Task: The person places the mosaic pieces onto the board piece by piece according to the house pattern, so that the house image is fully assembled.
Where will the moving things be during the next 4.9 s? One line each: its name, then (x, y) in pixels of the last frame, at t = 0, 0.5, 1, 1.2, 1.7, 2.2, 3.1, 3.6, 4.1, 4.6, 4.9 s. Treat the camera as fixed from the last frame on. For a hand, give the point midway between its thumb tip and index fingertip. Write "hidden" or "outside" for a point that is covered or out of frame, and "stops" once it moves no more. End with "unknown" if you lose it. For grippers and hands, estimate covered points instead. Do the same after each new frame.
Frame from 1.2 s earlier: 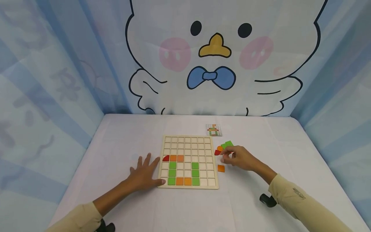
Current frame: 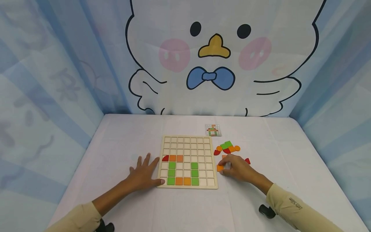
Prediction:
bright orange square tile: (220, 168) (220, 168) (220, 169) (220, 169) (218, 167) (212, 166) (198, 163) (193, 160) (189, 158) stops
right hand: (219, 169) (219, 169) (218, 169) (218, 169) (216, 167) (212, 167) (199, 163) (193, 160) (190, 158) stops

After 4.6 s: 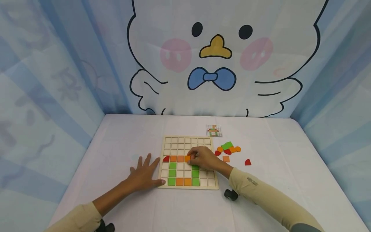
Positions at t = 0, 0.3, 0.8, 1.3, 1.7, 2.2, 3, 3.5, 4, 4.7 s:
right hand: (189, 159) (189, 159) (189, 159) (190, 158) (198, 154) (215, 153) (227, 158) stops

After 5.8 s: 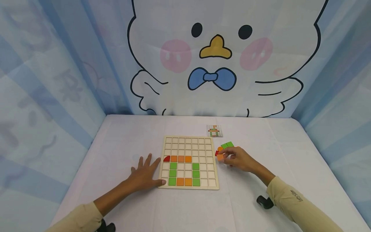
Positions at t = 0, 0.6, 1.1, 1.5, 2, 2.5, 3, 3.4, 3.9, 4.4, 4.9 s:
pale orange square tile: (220, 157) (211, 157) (202, 159) (198, 159) (196, 158) stops
right hand: (221, 158) (213, 157) (204, 158) (199, 159) (198, 159) (197, 159) (197, 159) (196, 159) (197, 158) (214, 149) (236, 154)

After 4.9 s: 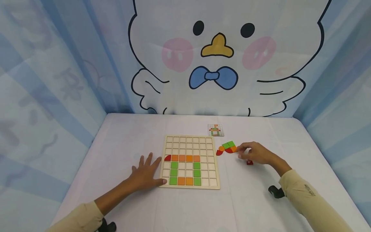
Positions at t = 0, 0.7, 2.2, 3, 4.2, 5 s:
red quarter-circle tile: (250, 162) (250, 161) (250, 160) (251, 161) (231, 157) (211, 158)
right hand: (237, 154) (247, 161) (248, 162) (250, 162) (231, 157) (210, 157)

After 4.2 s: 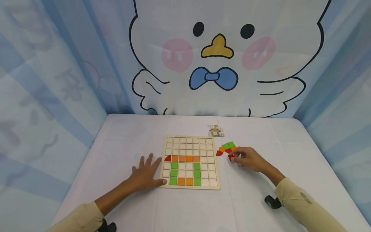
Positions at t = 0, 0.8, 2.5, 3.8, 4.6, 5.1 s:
red quarter-circle tile: (231, 157) (211, 159) (204, 159) stops
right hand: (231, 157) (210, 157) (206, 160) (206, 158) (220, 152) (220, 153)

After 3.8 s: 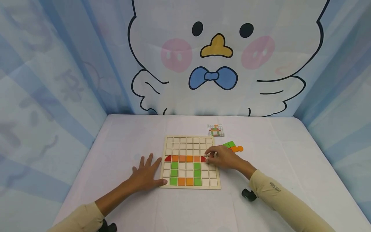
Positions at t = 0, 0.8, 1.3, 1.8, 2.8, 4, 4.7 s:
red quarter-circle tile: hidden (219, 153) (219, 153) (221, 153) (218, 153) (190, 152) (178, 151)
right hand: (207, 158) (221, 152) (220, 153) (220, 154) (215, 155) (190, 153) (178, 150)

